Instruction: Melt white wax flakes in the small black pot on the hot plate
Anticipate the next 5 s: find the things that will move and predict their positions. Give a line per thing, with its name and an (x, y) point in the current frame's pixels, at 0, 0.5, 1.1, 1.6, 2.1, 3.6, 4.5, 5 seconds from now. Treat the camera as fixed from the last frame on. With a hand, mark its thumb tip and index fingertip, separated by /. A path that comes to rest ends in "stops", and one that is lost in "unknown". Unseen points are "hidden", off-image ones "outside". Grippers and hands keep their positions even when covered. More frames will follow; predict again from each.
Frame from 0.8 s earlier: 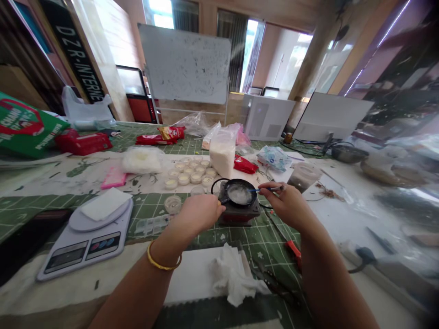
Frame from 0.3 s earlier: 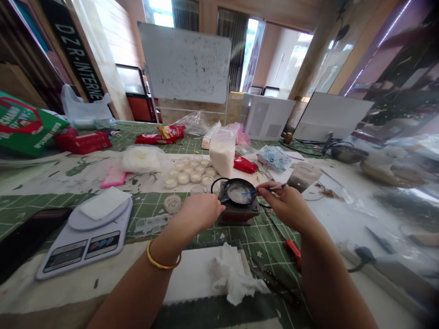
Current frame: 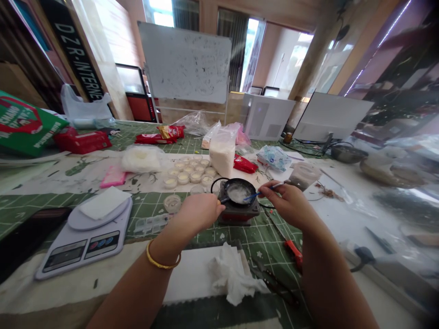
thin blue stirring tool: (262, 192) (268, 186) (268, 188) (268, 189) (265, 188) (272, 182) (259, 196) (258, 194)
right hand: (263, 186)/(260, 193) (268, 186)/(264, 193) (268, 187)/(263, 193) (268, 186)/(263, 194) (263, 189)/(258, 190) (271, 180)/(269, 184) (256, 196)/(251, 196) (258, 198)/(249, 194)

